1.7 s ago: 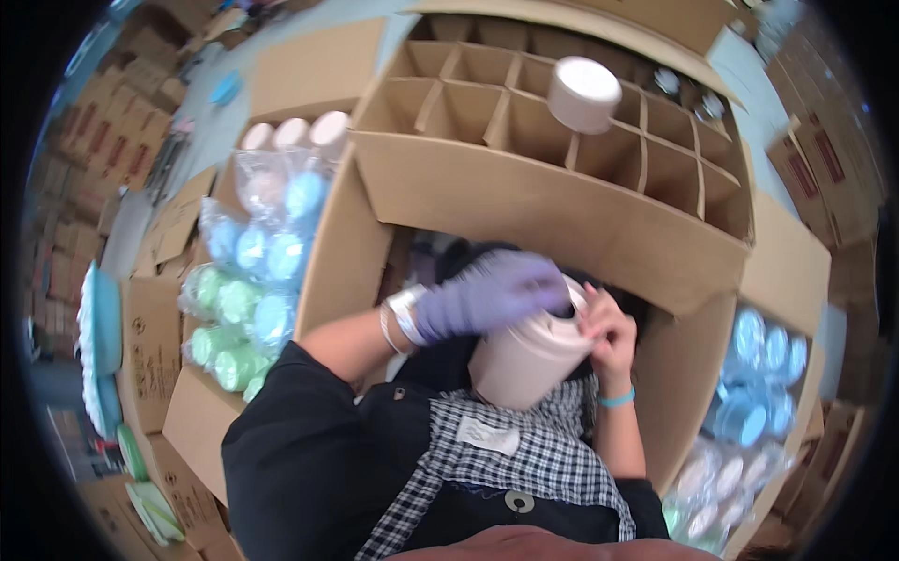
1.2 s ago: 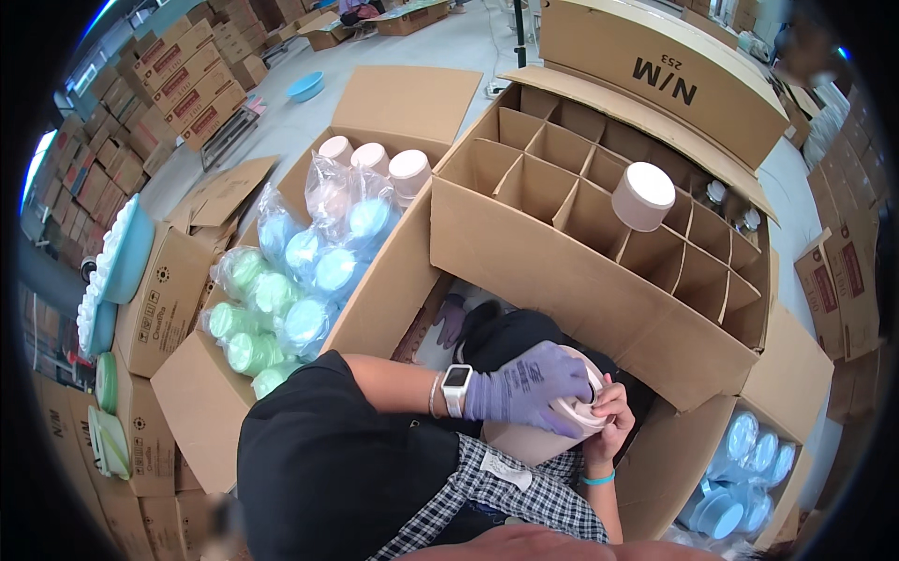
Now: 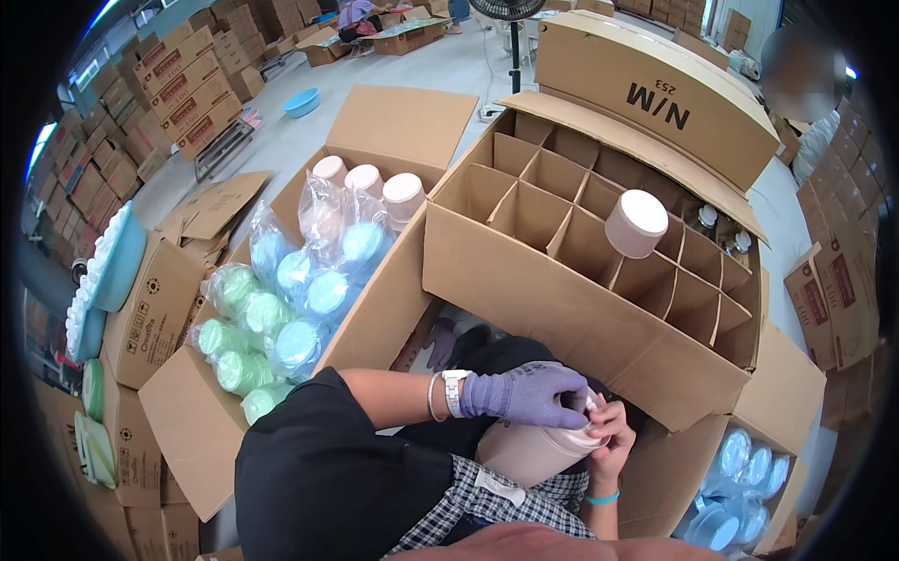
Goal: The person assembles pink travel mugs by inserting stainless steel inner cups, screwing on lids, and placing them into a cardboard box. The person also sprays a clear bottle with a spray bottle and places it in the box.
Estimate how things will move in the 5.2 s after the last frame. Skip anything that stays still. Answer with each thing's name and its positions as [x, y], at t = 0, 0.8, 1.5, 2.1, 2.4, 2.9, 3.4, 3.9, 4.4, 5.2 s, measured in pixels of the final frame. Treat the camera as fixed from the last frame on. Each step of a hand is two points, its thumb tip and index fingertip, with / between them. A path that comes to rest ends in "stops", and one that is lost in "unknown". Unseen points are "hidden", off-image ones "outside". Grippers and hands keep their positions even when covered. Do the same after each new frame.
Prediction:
pink thermos jug with handle: [528, 446] [526, 438] [568, 457] [508, 461] [538, 453] [544, 447] [539, 448] [550, 427] [547, 424] [537, 432]
pink threaded base ring with black center: [577, 415] [563, 410] [606, 445] [544, 469] [576, 435] [581, 435] [589, 423] [600, 386] [589, 400] [575, 389]
left hand: [565, 410]/[566, 406] [567, 367]/[572, 358] [547, 456]/[560, 416] [502, 461]/[541, 411] [512, 478]/[537, 406] [518, 488]/[544, 413] [535, 416]/[554, 366] [470, 324]/[470, 326] [455, 333]/[450, 338] [380, 277]/[382, 303]
right hand: [587, 454]/[587, 434] [546, 476]/[559, 444] [589, 443]/[593, 391] [528, 503]/[546, 406] [564, 424]/[585, 378] [561, 455]/[587, 390] [592, 489]/[586, 396] [617, 436]/[597, 372] [593, 451]/[595, 390] [563, 443]/[578, 377]

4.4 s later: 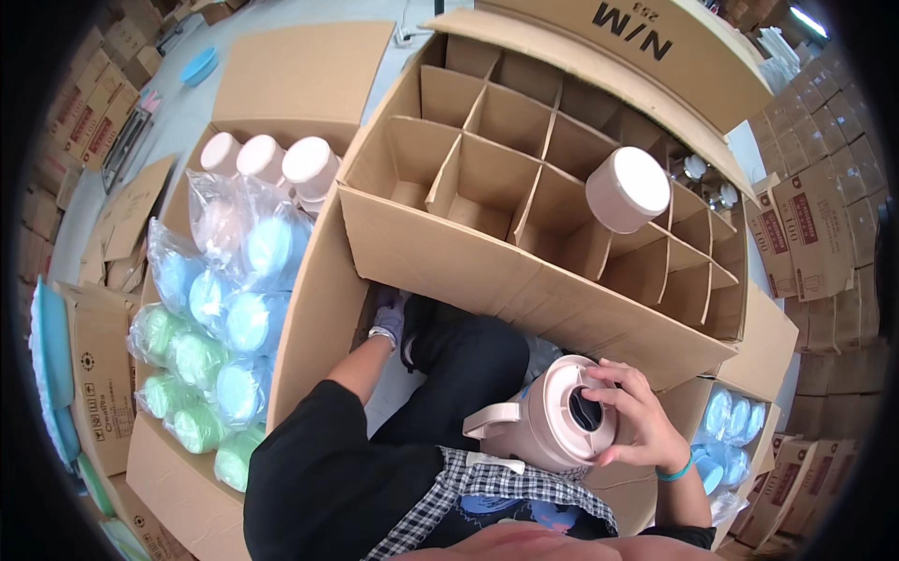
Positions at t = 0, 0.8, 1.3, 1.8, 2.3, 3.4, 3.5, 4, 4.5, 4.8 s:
pink thermos jug with handle: [534, 424] [525, 438] [527, 432] [527, 432] [527, 432] [527, 432] [527, 432] [527, 432] [532, 436] [521, 411]
pink threaded base ring with black center: [583, 410] [568, 404] [562, 405] [562, 405] [562, 405] [562, 405] [564, 407] [573, 415] [583, 424] [561, 386]
left hand: [402, 294]/[397, 298] [302, 317]/[315, 348] [399, 122]/[455, 212] [397, 246]/[380, 238] [385, 311]/[389, 310] [645, 429]/[635, 418] [656, 435]/[652, 427] [663, 432]/[657, 421] [604, 427]/[607, 392] [543, 414]/[545, 328]
right hand: [594, 471]/[588, 396] [562, 466]/[572, 394] [598, 484]/[689, 357] [573, 256]/[565, 232] [408, 315]/[406, 285] [610, 191]/[533, 118] [664, 173]/[538, 92] [753, 129]/[717, 63] [631, 304]/[627, 254] [556, 430]/[569, 371]

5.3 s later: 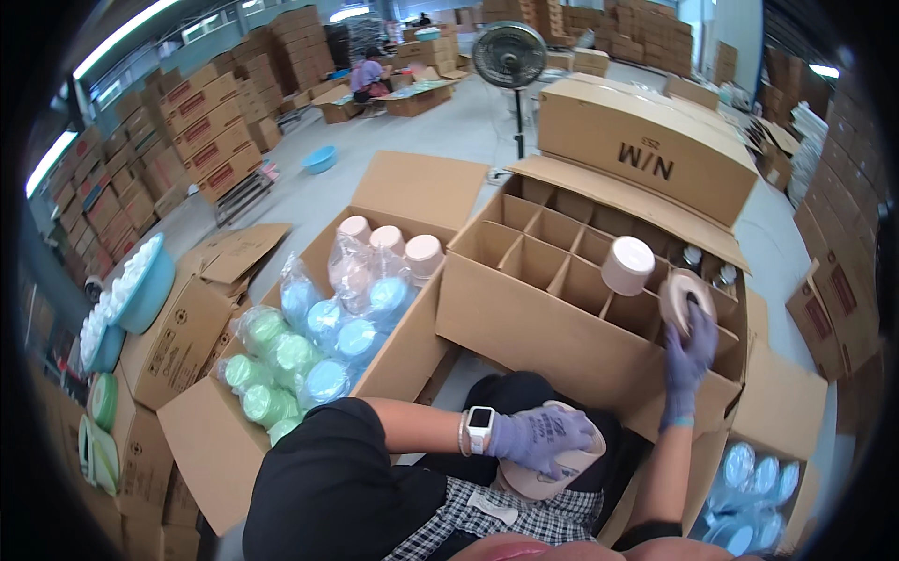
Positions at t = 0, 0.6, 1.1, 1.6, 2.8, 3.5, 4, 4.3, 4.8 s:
pink thermos jug with handle: [545, 460] [511, 370] [522, 385] [573, 428] [517, 397] [494, 425] [545, 410] [515, 402] [464, 342]
pink threaded base ring with black center: [688, 303] [668, 306] stops
pink cup-shaped cap: [628, 265] [628, 265] [628, 265] [628, 265] [628, 265] [628, 265] [628, 265] [616, 266] [537, 347]
left hand: [553, 477]/[584, 446] [457, 355]/[485, 339] [520, 408]/[534, 373] [541, 414]/[557, 403] [560, 439]/[566, 362] [524, 443]/[540, 389] [493, 375]/[531, 393] [443, 390]/[471, 387] [406, 352]/[429, 340]
right hand: [669, 332]/[688, 307] [523, 435]/[608, 353] [565, 438]/[631, 381] [642, 439]/[639, 424] [531, 393]/[544, 351] [491, 415]/[483, 379] [535, 471]/[514, 454] [598, 276]/[602, 232] [537, 386]/[533, 332]

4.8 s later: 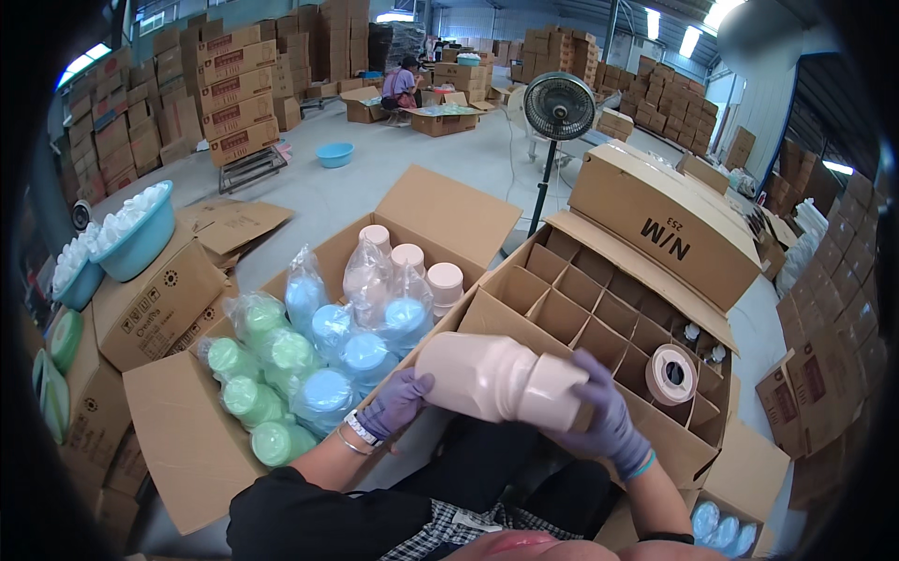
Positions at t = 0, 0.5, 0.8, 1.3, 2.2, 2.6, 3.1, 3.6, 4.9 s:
pink thermos jug with handle: [480, 376] [549, 418] [548, 421] [554, 436] [551, 481] [558, 486] [548, 493] stops
pink threaded base ring with black center: [671, 374] [671, 374] [671, 374] [671, 374] [660, 360] [588, 452] [578, 460] stops
pink cup-shaped cap: [558, 394] [583, 461] [598, 462] [602, 478] [511, 519] [518, 520] [510, 526] [502, 528] [501, 524]
left hand: [427, 376]/[447, 367] [499, 453]/[509, 424] [499, 447]/[507, 390] [513, 459]/[531, 404] [567, 454]/[572, 400] [556, 466]/[576, 442] [550, 478]/[559, 465] [572, 460]/[575, 458] [585, 430]/[585, 440]
right hand: [555, 430]/[571, 381] [621, 452]/[571, 437] [617, 486]/[583, 459] [581, 504]/[626, 461] [658, 394]/[668, 371] [591, 482]/[590, 458] [590, 480]/[577, 469] [601, 461]/[586, 461] [597, 459]/[589, 457]

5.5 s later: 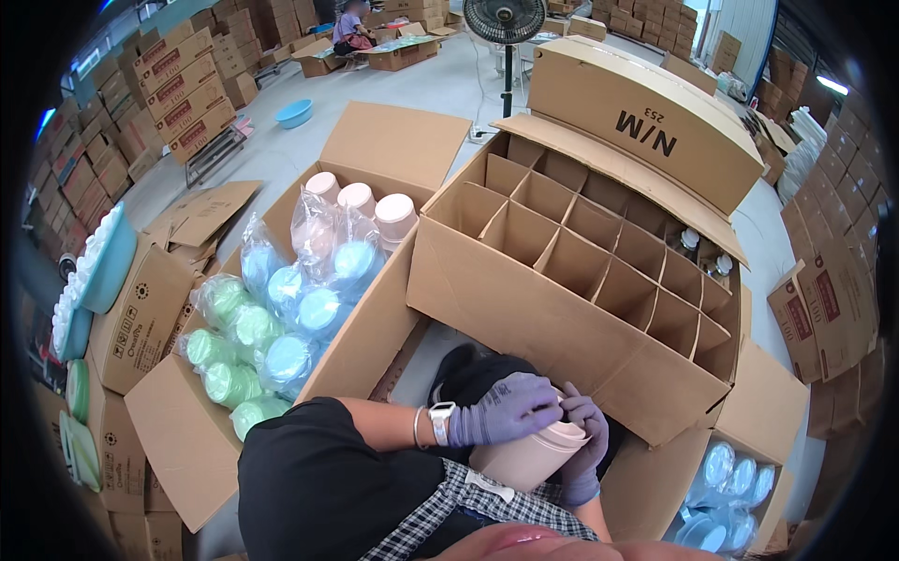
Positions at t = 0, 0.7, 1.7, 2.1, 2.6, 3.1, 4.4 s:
pink threaded base ring with black center: [560, 421] [566, 403] [573, 405] [558, 398] [554, 420] [555, 417] [551, 408]
left hand: [556, 418]/[547, 414] [573, 382]/[575, 387] [565, 391]/[566, 389] [544, 376]/[532, 389] [524, 455]/[556, 429] [536, 417]/[539, 419] [540, 385]/[538, 405]
right hand: [589, 420]/[569, 421] [577, 433]/[585, 410] [608, 417]/[595, 403] [570, 415]/[568, 412] [575, 427]/[566, 437] [567, 427]/[560, 430] [566, 419]/[567, 417]

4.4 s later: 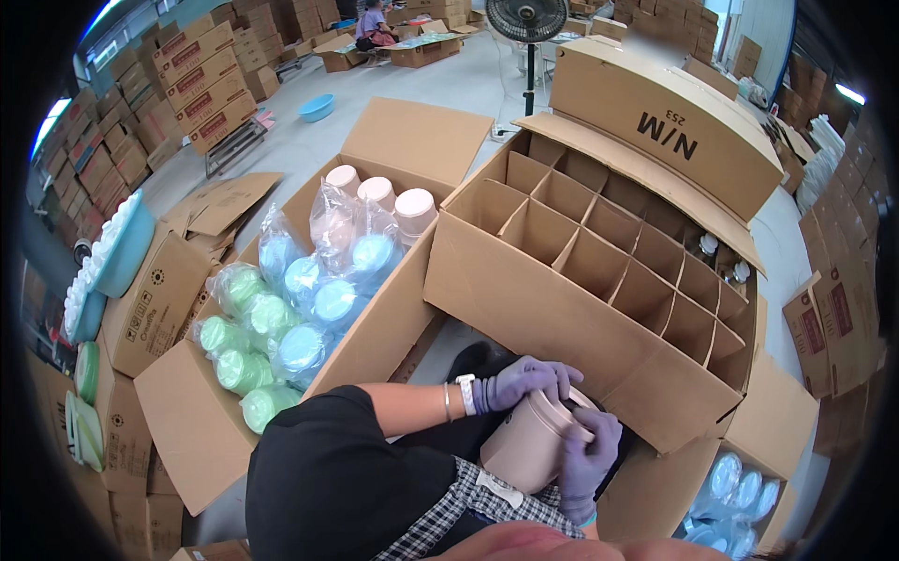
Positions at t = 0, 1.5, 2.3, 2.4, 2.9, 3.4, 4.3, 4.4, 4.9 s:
pink thermos jug with handle: [531, 443] [538, 470] [551, 441] [551, 441] [551, 441] [541, 443] [463, 359] [457, 359] [442, 319]
pink threaded base ring with black center: [565, 410] [576, 429] [605, 379] [618, 366] [656, 423] [701, 318] [649, 265] stops
pink cup-shaped cap: hidden hidden [511, 484] [511, 484] [511, 484] [506, 489] [540, 417] [532, 418] [666, 241]
left hand: [555, 386]/[552, 406] [550, 463]/[576, 444] [588, 349]/[594, 346] [580, 337]/[593, 314] [538, 394]/[535, 364] [524, 458]/[545, 428] [398, 356]/[427, 334] [401, 354]/[428, 339] [367, 310]/[407, 302]
right hand: [578, 421]/[580, 420] [592, 435]/[574, 428] [641, 387]/[616, 385] [661, 387]/[636, 376] [672, 457]/[662, 427] [719, 358]/[707, 332] [507, 440]/[587, 366] [498, 443]/[553, 382] [654, 248]/[683, 198]

